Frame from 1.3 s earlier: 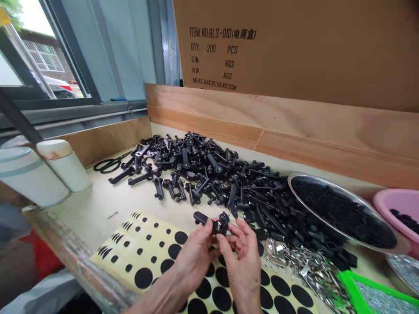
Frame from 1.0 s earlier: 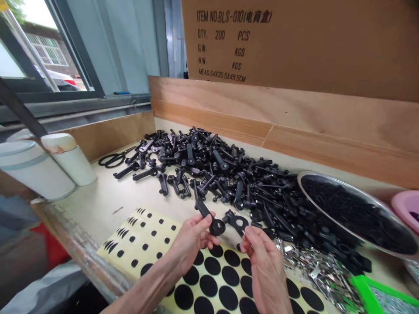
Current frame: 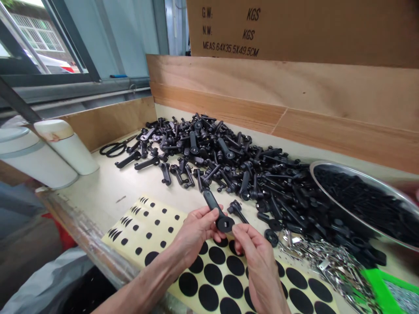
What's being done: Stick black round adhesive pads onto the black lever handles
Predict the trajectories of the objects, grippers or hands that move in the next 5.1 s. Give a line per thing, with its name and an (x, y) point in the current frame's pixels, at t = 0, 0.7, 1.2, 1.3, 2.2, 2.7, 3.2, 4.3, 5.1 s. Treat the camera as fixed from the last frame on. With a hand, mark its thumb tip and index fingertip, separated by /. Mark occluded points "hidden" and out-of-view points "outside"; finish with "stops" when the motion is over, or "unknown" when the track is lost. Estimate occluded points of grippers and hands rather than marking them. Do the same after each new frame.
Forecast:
black round adhesive pad: (226, 224) (225, 224) (225, 225) (225, 225) (230, 231) (219, 235) hidden hidden hidden
black round adhesive pad: hidden hidden hidden hidden hidden hidden (182, 293) (162, 283) (231, 253)
left hand: (221, 208)/(227, 213) (222, 208)/(227, 213) (223, 209)/(227, 211) (222, 209)/(227, 211) (232, 221)/(227, 208) (225, 220)/(222, 210) (45, 304)/(57, 284) (138, 295)/(142, 261) (226, 241)/(229, 256)
right hand: (235, 224)/(232, 237) (234, 224)/(231, 237) (234, 223)/(231, 236) (234, 223)/(231, 236) (247, 239)/(237, 227) (226, 231)/(224, 230) (182, 263)/(176, 261) (154, 282)/(149, 287) (244, 261)/(244, 274)

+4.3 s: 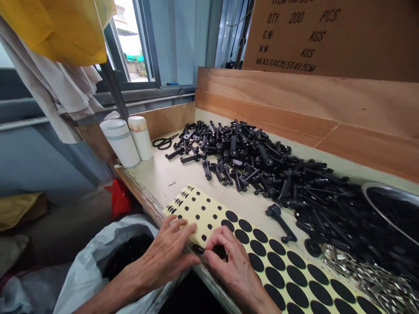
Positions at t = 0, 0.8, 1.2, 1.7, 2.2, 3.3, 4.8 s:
black lever handle: (282, 223) (282, 223) (289, 226) (288, 217) (281, 214) stops
black round adhesive pad: (219, 251) (287, 239) (346, 232) (312, 234) (306, 228) (294, 229) (298, 229)
left hand: (198, 256)/(200, 231) (283, 228)/(283, 242) (294, 222)/(299, 227) (316, 229)/(309, 225) (296, 213)/(295, 218) (297, 215)/(295, 216) (305, 221)/(298, 215)
right hand: (212, 249)/(209, 251) (300, 248)/(300, 259) (361, 249)/(351, 250) (306, 235)/(317, 220) (326, 234)/(319, 243) (308, 232)/(303, 244) (310, 233)/(304, 243)

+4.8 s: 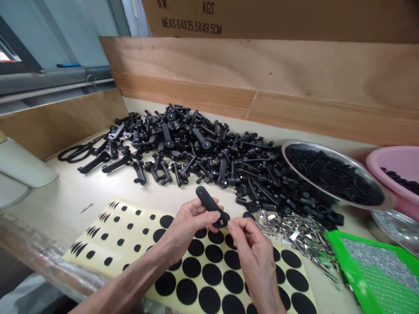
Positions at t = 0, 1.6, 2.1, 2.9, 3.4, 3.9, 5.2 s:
black lever handle: (139, 172) (139, 172) (139, 172) (139, 172) (139, 172) (143, 192) (197, 204)
black round adhesive pad: hidden (172, 220) (172, 220) (170, 223) (188, 223) (215, 199) (213, 213)
left hand: (222, 212)/(222, 203) outside/(42, 295) (160, 244)/(163, 232) (149, 228)/(152, 232) (168, 218)/(176, 222) (138, 186)/(144, 191) (201, 202)/(205, 208)
right hand: (231, 222)/(229, 232) (194, 236)/(191, 234) (170, 225)/(169, 229) (166, 225)/(166, 226) (188, 236)/(190, 247) (214, 233)/(219, 218) (222, 216)/(221, 229)

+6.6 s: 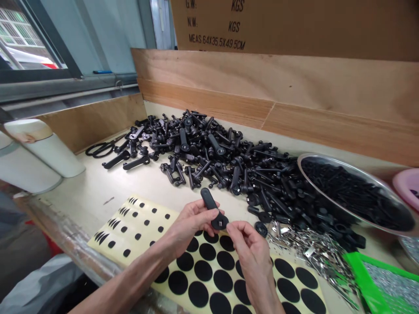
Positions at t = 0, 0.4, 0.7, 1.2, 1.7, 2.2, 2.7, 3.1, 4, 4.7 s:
black lever handle: (213, 208) (213, 207) (216, 211) (205, 216) hidden hidden hidden hidden hidden hidden
black lever handle: (168, 173) (168, 173) (168, 173) (168, 173) (168, 173) (168, 173) (168, 173) (168, 173) (190, 199) (208, 202)
black round adhesive pad: (220, 222) (221, 221) (223, 226) (212, 231) hidden hidden hidden hidden hidden hidden
black round adhesive pad: hidden hidden hidden hidden (172, 240) (172, 240) (165, 256) (185, 232) (227, 198) (229, 211)
left hand: (220, 209)/(221, 208) (223, 217)/(221, 206) (223, 216)/(222, 209) (213, 224)/(214, 210) unknown
right hand: (229, 222)/(227, 234) (237, 224)/(226, 227) (243, 231)/(232, 221) (221, 227)/(215, 228) (179, 249)/(177, 248) (177, 245)/(175, 245) (171, 254)/(171, 261) (192, 237)/(195, 232) (217, 231)/(229, 215) (237, 218)/(235, 226)

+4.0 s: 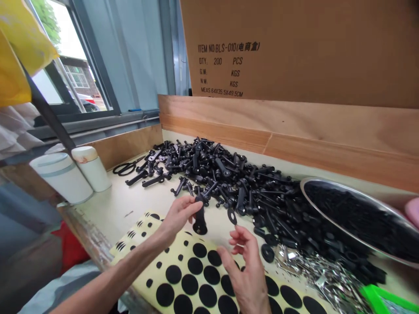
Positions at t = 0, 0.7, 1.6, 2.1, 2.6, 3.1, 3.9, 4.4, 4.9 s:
black lever handle: (199, 215) (215, 220) (218, 223) (218, 224) (219, 224) (218, 223) (222, 223) (129, 270) hidden
black round adhesive pad: (232, 215) (234, 228) (222, 234) (222, 234) (223, 235) (223, 235) (227, 235) hidden hidden
left hand: (202, 203)/(201, 212) (215, 213)/(217, 218) (217, 215)/(221, 219) (217, 216)/(221, 221) (217, 216)/(220, 221) (219, 219)/(222, 219) (223, 227)/(226, 218) (119, 270)/(136, 251) (167, 301)/(173, 279)
right hand: (223, 244)/(234, 231) (241, 233)/(240, 243) (230, 235)/(230, 251) (229, 235)/(229, 250) (229, 234)/(228, 249) (230, 234)/(229, 247) (237, 231)/(232, 236) (222, 246)/(217, 248) (181, 276)/(180, 284)

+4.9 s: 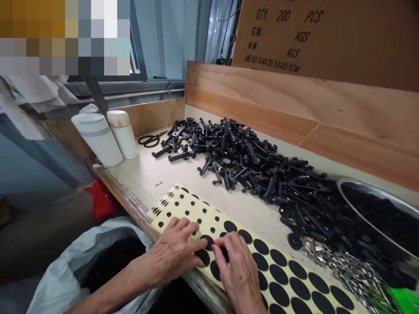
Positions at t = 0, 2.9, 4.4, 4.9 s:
black lever handle: hidden hidden (191, 171) (269, 218)
black round adhesive pad: (207, 242) hidden (263, 208) hidden
left hand: (203, 262)/(208, 246) (218, 184)/(215, 176) (190, 176)/(188, 179) (278, 224)/(265, 204)

